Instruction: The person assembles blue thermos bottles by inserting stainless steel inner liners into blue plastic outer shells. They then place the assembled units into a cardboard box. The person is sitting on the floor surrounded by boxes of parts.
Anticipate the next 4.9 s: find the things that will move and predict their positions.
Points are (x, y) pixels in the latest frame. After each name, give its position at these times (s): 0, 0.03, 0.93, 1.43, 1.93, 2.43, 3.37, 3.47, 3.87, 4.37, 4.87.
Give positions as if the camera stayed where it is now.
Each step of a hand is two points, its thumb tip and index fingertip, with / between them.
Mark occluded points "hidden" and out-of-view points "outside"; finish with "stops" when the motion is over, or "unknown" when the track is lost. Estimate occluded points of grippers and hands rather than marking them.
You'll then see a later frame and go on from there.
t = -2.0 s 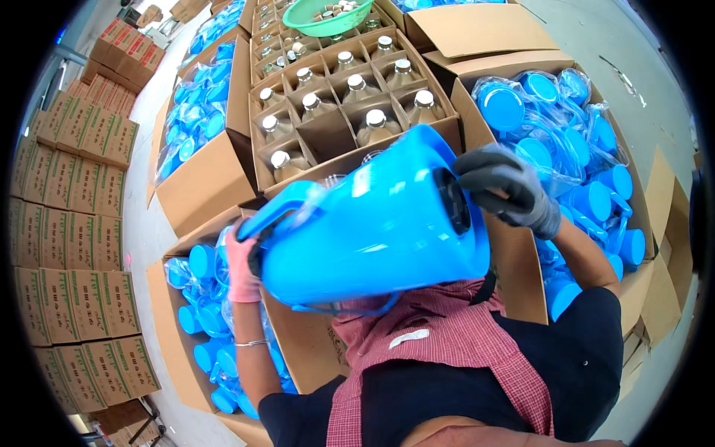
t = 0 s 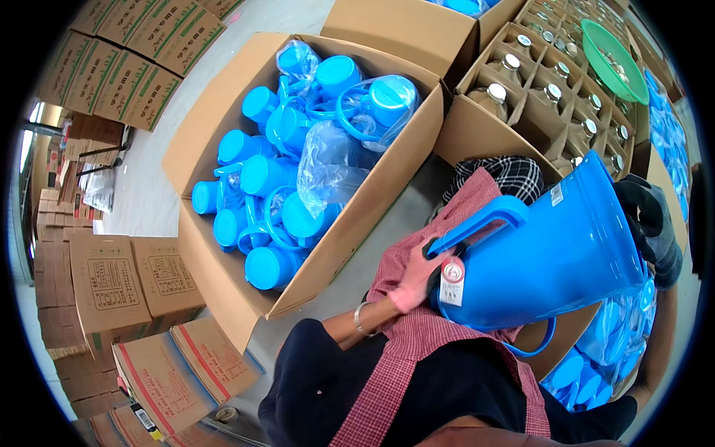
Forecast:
blue thermos with handles: (536, 257) (539, 254) (556, 260) (553, 242) (553, 242) (519, 263) (265, 237) (281, 191) (337, 130) (338, 163) (338, 163)
clear plastic bag: (330, 168) (330, 168) (405, 133) (475, 104) (494, 199) (566, 214) (250, 283) (299, 258) (350, 168) (325, 182) (325, 182)
cork stopper with metal top: hidden hidden hidden hidden hidden hidden (456, 286) (456, 286) (456, 286) (456, 286) (450, 247)
left hand: (451, 254)/(450, 250) (448, 258)/(447, 251) (475, 146)/(469, 131) (503, 114)/(481, 94) (417, 197)/(425, 173) (408, 185)/(420, 171) (258, 276)/(262, 253) (250, 263)/(255, 236) (307, 152)/(305, 135) (260, 198)/(258, 186) (376, 196)/(368, 169)
right hand: (621, 226)/(617, 200) (618, 221)/(614, 197) (490, 120)/(472, 117) (580, 166)/(579, 147) (574, 293)/(583, 272) (605, 256)/(611, 247) (198, 205)/(219, 162) (178, 67)/(229, 67) (283, 87)/(284, 80) (453, 267)/(454, 239) (456, 268)/(458, 229)

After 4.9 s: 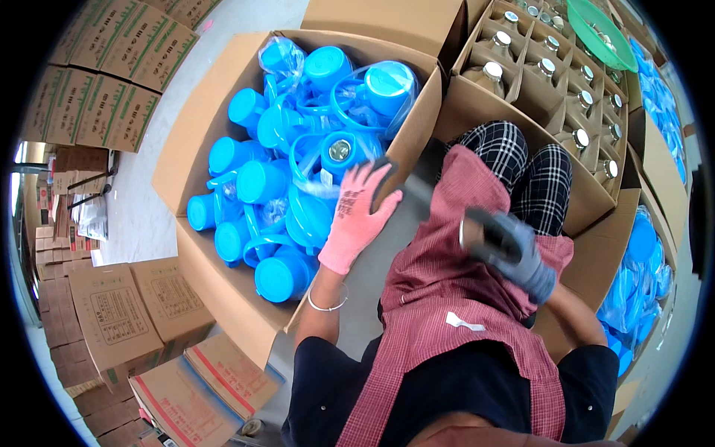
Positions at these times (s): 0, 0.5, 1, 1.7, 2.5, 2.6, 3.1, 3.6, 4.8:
cork stopper with metal top: (471, 234) (354, 148) (341, 146) stops
left hand: (390, 190)/(377, 162) (351, 153)/(348, 135) (357, 154)/(330, 130) (357, 156)/(325, 135) (312, 121)/(294, 137) (293, 140)/(277, 153) (306, 124)/(309, 127) (330, 125)/(319, 126) unknown
right hand: (481, 255)/(479, 214) (373, 168)/(368, 130) (440, 160)/(437, 129) (443, 180)/(438, 158) (415, 160)/(414, 148) (395, 157)/(392, 146) (366, 178)/(352, 150) (363, 182)/(360, 152) unknown

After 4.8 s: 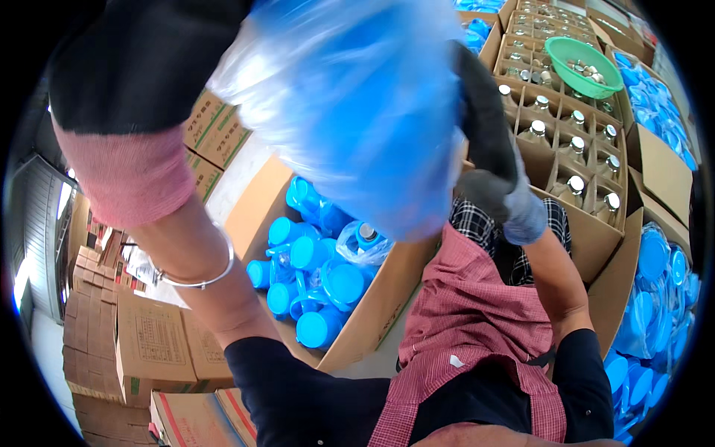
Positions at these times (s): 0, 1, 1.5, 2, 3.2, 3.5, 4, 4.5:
blue thermos with handles: (363, 117) (512, 256) (524, 275) (498, 279) stops
blue cup lid: hidden (505, 131) (350, 216) (366, 227) stops
blue thermos shoulder piece: hidden (517, 188) (542, 188) (512, 183) (545, 194) (548, 200) (537, 194) (478, 145)
clear plastic bag: (335, 101) (518, 279) (516, 284) (498, 301) (503, 292) stops
right hand: (441, 199)/(454, 71) (540, 135)/(530, 102) (555, 194)/(562, 162) (539, 285)/(545, 252) (562, 190)/(567, 153) (563, 182)/(568, 147) (569, 186)/(571, 154) (508, 138)/(510, 97)

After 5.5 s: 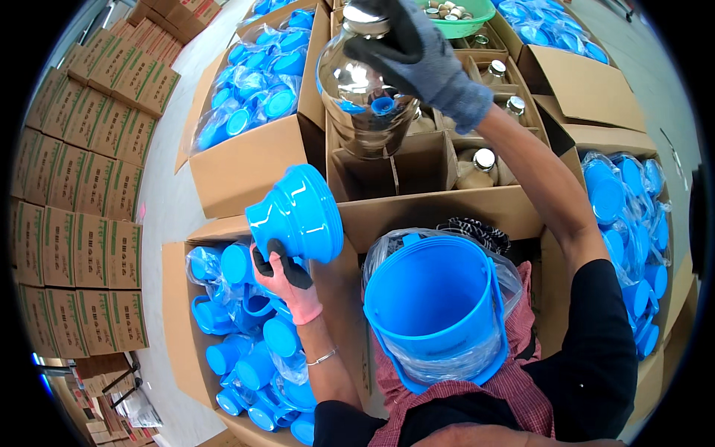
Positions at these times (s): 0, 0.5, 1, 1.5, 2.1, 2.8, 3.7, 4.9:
blue thermos with handles: (436, 313) (436, 313) (436, 313) (436, 313) (436, 313) (436, 313) (444, 316) (497, 309)
blue thermos shoulder piece: (296, 218) (251, 95) (355, 80) (372, 96) outside (387, 155) (430, 238) (548, 258)
shiny silver thermos liner: (366, 92) (355, 91) (375, 116) (376, 106) (414, 111) (431, 249) hidden hidden
clear plastic bag: (445, 358) (445, 358) (445, 358) (445, 358) (445, 358) (445, 358) (455, 350) (494, 381)
left hand: (270, 248)/(261, 235) (205, 146)/(212, 113) (376, 95)/(287, 46) (381, 129)/(326, 55) outside (330, 124)/(363, 118) (416, 249)/(387, 240) (497, 385)/(495, 333)
right hand: (353, 47)/outside (338, 61)/(345, 12) (436, 30)/(403, 25) (426, 61)/(398, 61) outside (474, 133)/(455, 177) (427, 216)/(402, 196) (563, 279)/(545, 201)

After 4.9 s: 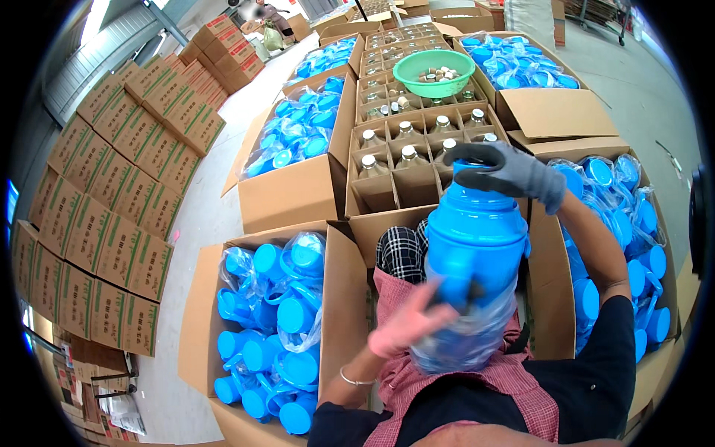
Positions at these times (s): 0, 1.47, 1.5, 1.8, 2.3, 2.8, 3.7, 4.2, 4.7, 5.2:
blue thermos with handles: (469, 285) (469, 291) (467, 290) (459, 299) (440, 301) (425, 268) (464, 269) (347, 243) (253, 350) (245, 322)
blue thermos shoulder piece: (478, 207) (473, 219) (472, 217) (469, 218) (390, 208) hidden hidden (391, 316) (241, 346) (220, 309)
clear plastic bag: (464, 330) (464, 338) (465, 337) (448, 331) (447, 317) (451, 283) (498, 275) (334, 222) (286, 279) (246, 328)
left hand: (455, 310)/(453, 278) (435, 333)/(438, 282) (439, 346)/(444, 281) (447, 304)/(454, 268) (432, 277)/(449, 257) (372, 249)/(377, 242) (382, 265)/(380, 258) (319, 324)/(317, 310) (263, 370)/(263, 352) (213, 353)/(228, 365)
right hand: (462, 188)/(449, 158) (463, 199)/(447, 174) (460, 195)/(446, 172) (461, 214)/(430, 182) (456, 175)/(441, 132) (505, 239)/(488, 227) (505, 245)/(482, 228) (446, 262)/(428, 211) (254, 371)/(206, 349) (228, 317)/(194, 301)

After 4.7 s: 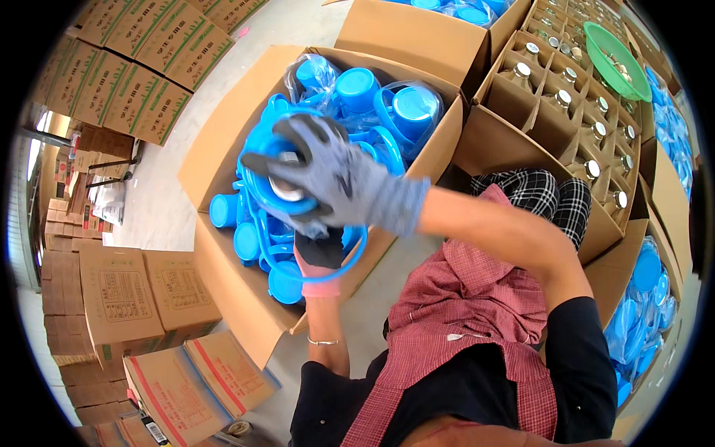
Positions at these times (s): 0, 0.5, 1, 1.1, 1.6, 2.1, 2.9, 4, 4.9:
blue thermos with handles: (296, 179) (305, 135) (322, 158) (326, 146) stops
blue thermos shoulder piece: (285, 168) (283, 108) (318, 146) (325, 140) stops
clear plastic bag: (400, 118) (303, 144) (309, 170) hidden hidden hidden hidden hidden hidden
blue thermos with handles: (299, 125) (299, 125) (299, 125) (299, 125) (296, 126) (285, 138) (250, 64) (546, 240) (510, 216)
blue cup lid: (276, 108) (276, 108) (276, 108) (276, 108) (286, 112) (265, 125) outside (586, 152) (330, 56)
clear plastic bag: hidden hidden hidden hidden hidden (285, 160) (272, 72) (546, 280) (512, 274)
left hand: (299, 212)/(310, 188) (247, 164)/(258, 187) (284, 180)/(296, 173) (298, 160)/(310, 156) (291, 113)/(270, 114) (250, 133)/(250, 133) outside (594, 120)/(595, 141) (319, 51)/(302, 45)
right hand: (297, 216)/(248, 160) (294, 126)/(256, 86) (359, 172)/(350, 133) (374, 196)/(364, 157) (368, 205)/(357, 182) (348, 156)/(349, 135) outside (626, 167)/(609, 135) (598, 255)/(597, 237)

